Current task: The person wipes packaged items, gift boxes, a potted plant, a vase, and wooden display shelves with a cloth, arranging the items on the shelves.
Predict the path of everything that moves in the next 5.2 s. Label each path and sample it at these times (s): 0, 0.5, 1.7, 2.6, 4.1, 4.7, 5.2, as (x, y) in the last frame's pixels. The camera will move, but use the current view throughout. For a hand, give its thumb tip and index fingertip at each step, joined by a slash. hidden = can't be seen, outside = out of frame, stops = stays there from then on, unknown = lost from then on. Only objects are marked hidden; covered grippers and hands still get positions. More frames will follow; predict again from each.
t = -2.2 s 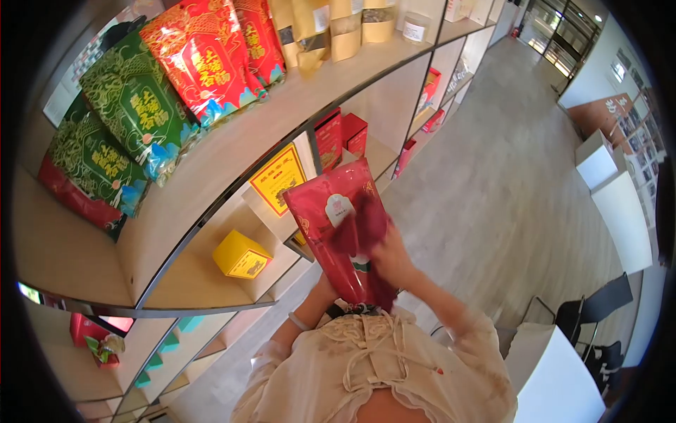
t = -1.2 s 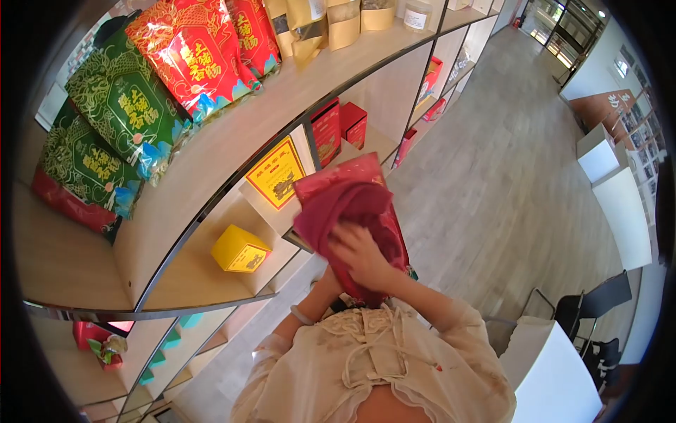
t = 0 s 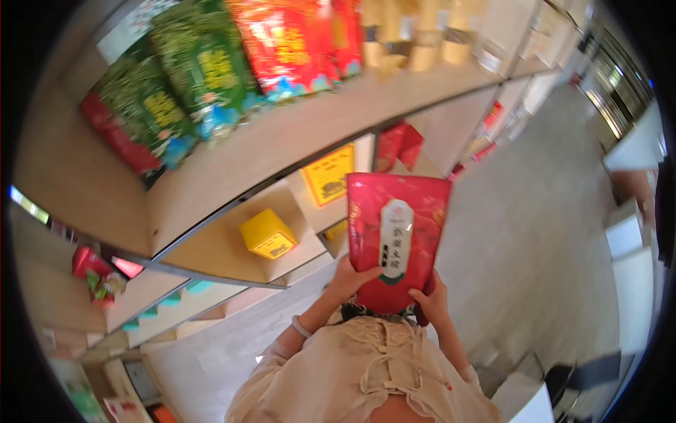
red food pouch with white label: (394, 240) (109, 157) (120, 136) (121, 135) (121, 135) hidden hidden
magenta cleaning cloth: (425, 301) (390, 282) (382, 280) (317, 120) (163, 242) (170, 314) (152, 277)
left hand: (382, 270)/(376, 250) (135, 190)/(116, 184) (167, 184)/(135, 147) (192, 240)/(168, 215) (236, 370)/(227, 360) (180, 375)/(173, 367) (168, 376)/(162, 369)
right hand: (409, 288)/(419, 274) (399, 267)/(394, 266) (393, 265)/(387, 264) (284, 148)/(292, 144) (180, 257)/(169, 255) (167, 302)/(167, 292) (147, 293)/(147, 280)

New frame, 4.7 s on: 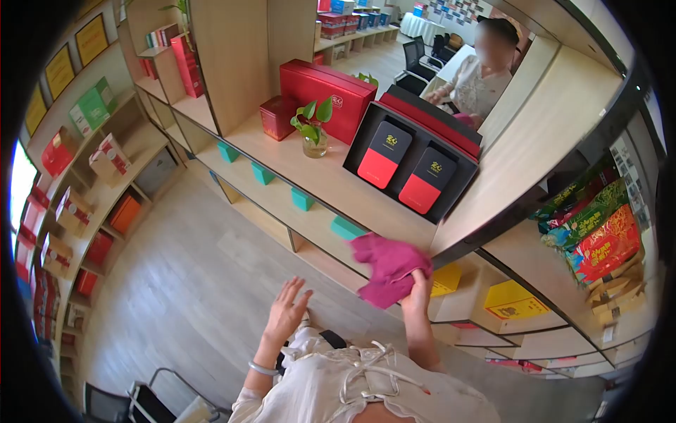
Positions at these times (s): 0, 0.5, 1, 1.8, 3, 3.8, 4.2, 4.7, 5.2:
magenta cleaning cloth: (391, 269) (382, 207) (374, 203) (417, 227) (372, 198) (398, 179) (417, 201) (391, 232) (393, 225)
open black gift box with two tins: (408, 165) (408, 165) (408, 165) (409, 162) (308, 100) (249, 108) (292, 118) (396, 156) (415, 164)
left hand: (303, 303)/(310, 292) (265, 275)/(272, 264) (292, 236)/(298, 217) (364, 146)/(361, 136) (213, 129)/(226, 127) (177, 156)/(186, 154) (204, 148)/(217, 145) (334, 144)/(335, 128) (366, 146)/(367, 134)
right hand: (413, 264)/(417, 255) (352, 204)/(369, 198) (357, 215)/(369, 202) (394, 228)/(417, 223) (345, 209)/(357, 197) (379, 183)/(389, 181) (388, 204)/(400, 198) (371, 247)/(380, 228) (368, 247)/(378, 227)

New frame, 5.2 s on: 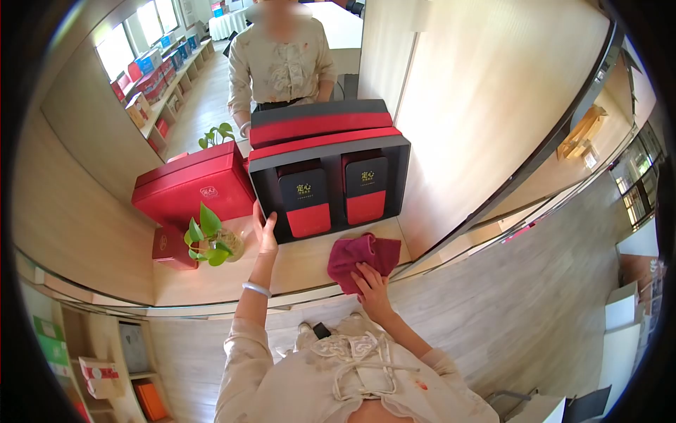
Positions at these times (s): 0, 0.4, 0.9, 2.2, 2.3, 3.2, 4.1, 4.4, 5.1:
magenta cleaning cloth: (362, 259) (374, 252) (270, 269) (316, 261) (354, 257) (341, 262) (220, 253) (165, 252) (168, 254)
small green plant in glass jar: (215, 241) (215, 241) (206, 244) (191, 267) (205, 255) (243, 239) stops
small red square tin: (173, 246) (173, 246) (173, 246) (173, 246) (173, 246) (173, 246) (152, 256) (127, 285) (134, 322)
left hand: (275, 212)/(263, 195) (289, 233)/(258, 215) (237, 250)/(202, 235) (214, 271)/(193, 251) (225, 265)/(207, 243) (232, 282)/(205, 262) (158, 267)/(138, 250) (136, 304)/(111, 283) (148, 338)/(122, 318)
right hand: (359, 294)/(353, 274) (370, 278)/(366, 261) (259, 295)/(250, 274) (318, 287)/(323, 270) (349, 273)/(357, 258) (323, 286)/(330, 270) (205, 257)/(210, 238) (157, 281)/(154, 260) (160, 266)/(158, 246)

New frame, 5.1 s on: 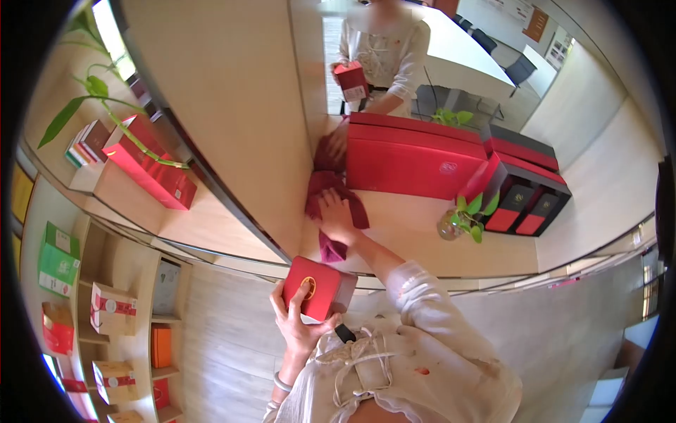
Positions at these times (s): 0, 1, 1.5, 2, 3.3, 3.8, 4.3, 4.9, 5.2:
magenta cleaning cloth: (334, 209) (451, 263) (441, 267) (475, 191) (397, 226) (365, 241) (411, 238) (417, 244) (416, 245)
small red square tin: (317, 290) (331, 222) (346, 230) stops
large flat red gift box: (414, 160) (414, 160) (416, 163) (399, 174) (409, 185) (405, 181) (404, 172) (409, 166) (409, 165)
left hand: (340, 313)/(308, 284) (343, 238)/(327, 211) (369, 160)/(373, 125) (362, 180)/(358, 150) (380, 208)/(362, 176) (370, 206)/(340, 172) (373, 180)/(352, 155) (363, 160)/(356, 124) (382, 162)/(408, 140)
right hand: (316, 220)/(321, 197) (440, 285)/(451, 267) (441, 285)/(448, 274) (485, 174)/(490, 164) (408, 197)/(421, 188) (349, 214)/(340, 198) (407, 257)/(411, 240) (410, 269)/(415, 252) (409, 270)/(415, 252)

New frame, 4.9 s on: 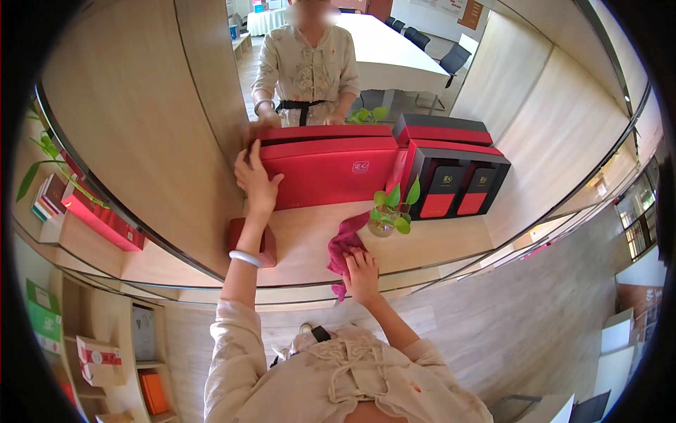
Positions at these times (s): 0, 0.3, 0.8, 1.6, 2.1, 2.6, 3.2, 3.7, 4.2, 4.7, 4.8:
magenta cleaning cloth: (346, 246) (346, 247) (346, 247) (345, 249) (345, 249) (345, 247) (346, 247) (350, 247) (457, 244) (314, 274) (276, 273)
small red square tin: (257, 242) (257, 242) (257, 242) (257, 242) (257, 242) (257, 242) (288, 215) (296, 214) stops
large flat red gift box: (327, 172) (327, 171) (326, 173) (306, 174) (292, 171) stops
left hand: (275, 176)/(260, 143) (291, 174)/(311, 148) (283, 179)/(297, 146) (278, 171)/(278, 142) (258, 167)/(272, 144) (267, 208)/(259, 169) (290, 240)/(286, 215) (307, 239)/(285, 215) (287, 272)/(277, 255) (282, 308)/(271, 290) (268, 335)/(257, 320)
right hand: (345, 272)/(346, 254) (345, 272)/(346, 254) (345, 273)/(345, 254) (345, 273)/(345, 254) (344, 274)/(345, 254) (344, 274)/(345, 254) (344, 273)/(345, 252) (348, 274)/(352, 254) (454, 257)/(463, 249) (313, 294)/(313, 278) (279, 294)/(277, 277)

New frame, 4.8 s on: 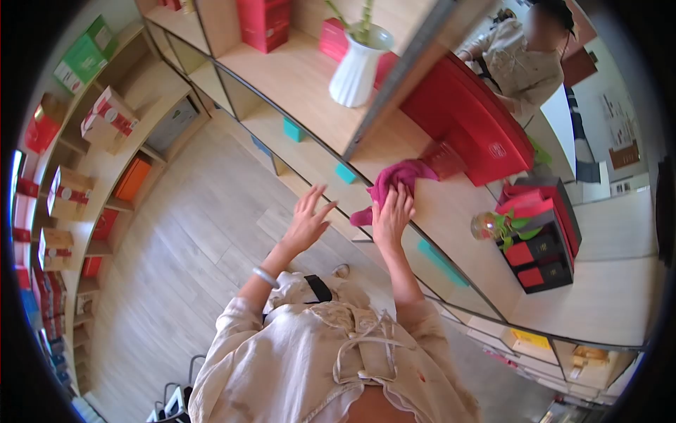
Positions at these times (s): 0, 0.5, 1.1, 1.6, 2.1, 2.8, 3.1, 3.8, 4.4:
magenta cleaning cloth: (395, 183) (340, 170) (333, 121) (336, 114) (339, 116) (319, 68) (301, 82) (269, 66) (273, 38)
white vase with lucky bamboo: (357, 69) (357, 69) (357, 69) (357, 69) (372, 62) (264, 33) stops
left hand: (328, 224)/(336, 203) (206, 253)/(202, 237) (189, 213)/(187, 196) (254, 101)/(257, 66) (373, 70)/(375, 45) (264, 38)/(269, 23) (259, 36)/(266, 22) (259, 37)/(265, 25) (256, 33)/(266, 28)
right hand: (377, 201)/(393, 187) (326, 185)/(335, 173) (309, 139)/(332, 124) (310, 126)/(332, 112) (309, 123)/(333, 113) (299, 66)/(315, 59) (286, 96)/(298, 81) (287, 51)/(289, 52) (269, 34)/(280, 32)

